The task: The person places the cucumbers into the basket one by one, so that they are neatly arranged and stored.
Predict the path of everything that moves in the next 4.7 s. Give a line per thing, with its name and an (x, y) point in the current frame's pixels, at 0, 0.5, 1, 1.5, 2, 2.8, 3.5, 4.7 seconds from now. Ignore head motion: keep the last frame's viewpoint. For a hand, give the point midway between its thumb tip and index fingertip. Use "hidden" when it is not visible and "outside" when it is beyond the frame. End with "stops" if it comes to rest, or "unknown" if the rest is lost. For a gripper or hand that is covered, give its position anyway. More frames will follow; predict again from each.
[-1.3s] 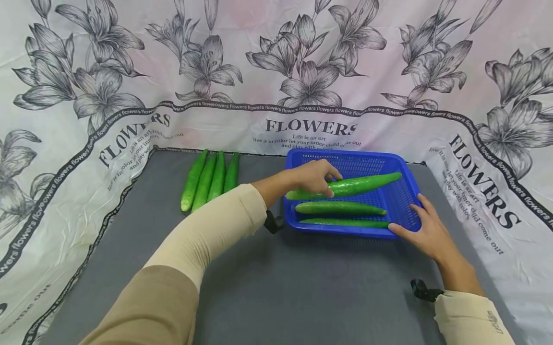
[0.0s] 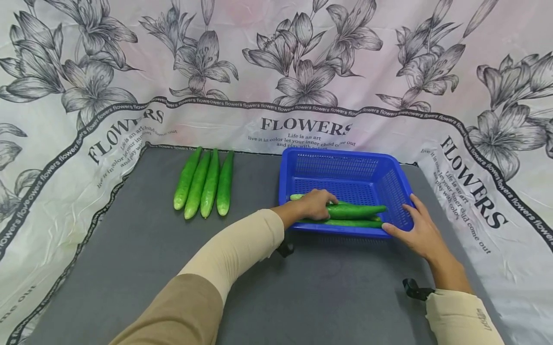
left hand: (337, 209) (334, 208) (337, 201) (337, 188) (323, 173) (291, 156) (250, 149) (200, 156)

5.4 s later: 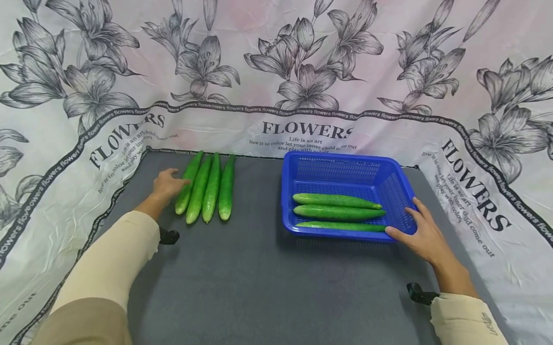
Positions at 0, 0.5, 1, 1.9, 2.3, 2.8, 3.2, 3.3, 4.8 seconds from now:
green cucumber: (188, 183) (187, 182) (183, 185) (173, 184) (183, 177) (210, 165) (234, 160) (243, 158) (339, 171)
left hand: (188, 176) (190, 178) (187, 184) (178, 183) (189, 177) (213, 166) (234, 161) (243, 160) (333, 172)

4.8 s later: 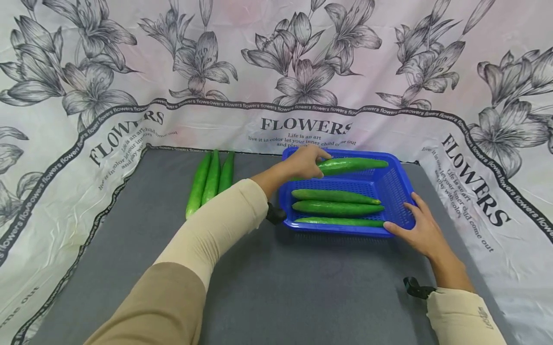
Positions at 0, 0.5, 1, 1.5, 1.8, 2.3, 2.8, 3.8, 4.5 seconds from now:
green cucumber: (335, 167) (339, 171) (340, 170) (336, 182) (331, 188) stops
left hand: (331, 168) (334, 171) (336, 169) (332, 179) (328, 181) (331, 181) (345, 179) (328, 167) (283, 173)

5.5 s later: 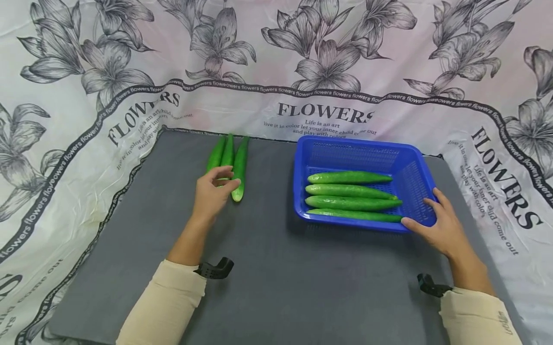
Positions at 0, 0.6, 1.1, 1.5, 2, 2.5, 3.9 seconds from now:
green cucumber: (215, 159) (215, 159) (215, 159) (215, 170) (216, 171) (208, 167) (280, 137)
left hand: (241, 175) (223, 163) (217, 165) (218, 164) (218, 171) (211, 168) (276, 137)

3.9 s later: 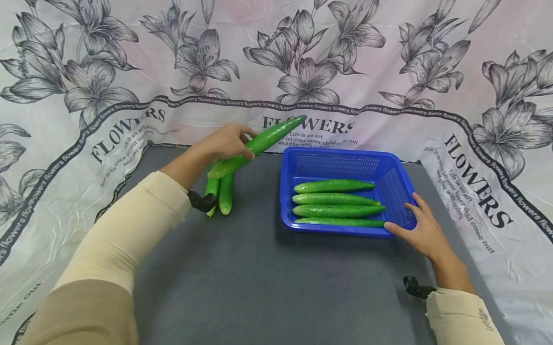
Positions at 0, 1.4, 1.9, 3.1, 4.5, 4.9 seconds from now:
green cucumber: (256, 147) (339, 158) (343, 164) (332, 177) stops
left hand: (260, 148) (336, 161) (340, 164) (330, 174) (324, 152) (305, 146)

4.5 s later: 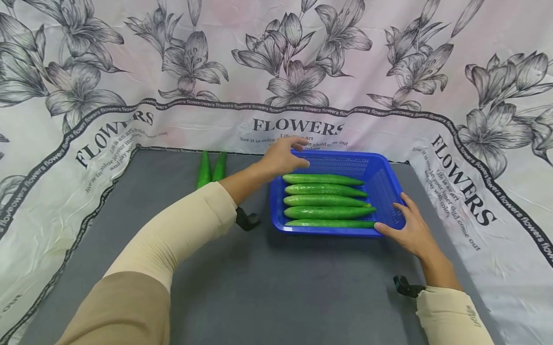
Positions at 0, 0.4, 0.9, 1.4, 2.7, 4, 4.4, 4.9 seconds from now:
green cucumber: (204, 172) (204, 172) (204, 172) (204, 172) (201, 185) (204, 167) (238, 159) (289, 163)
left hand: (313, 154) (294, 148) (264, 149) (235, 159) (206, 180) (211, 170) (239, 163) (286, 166)

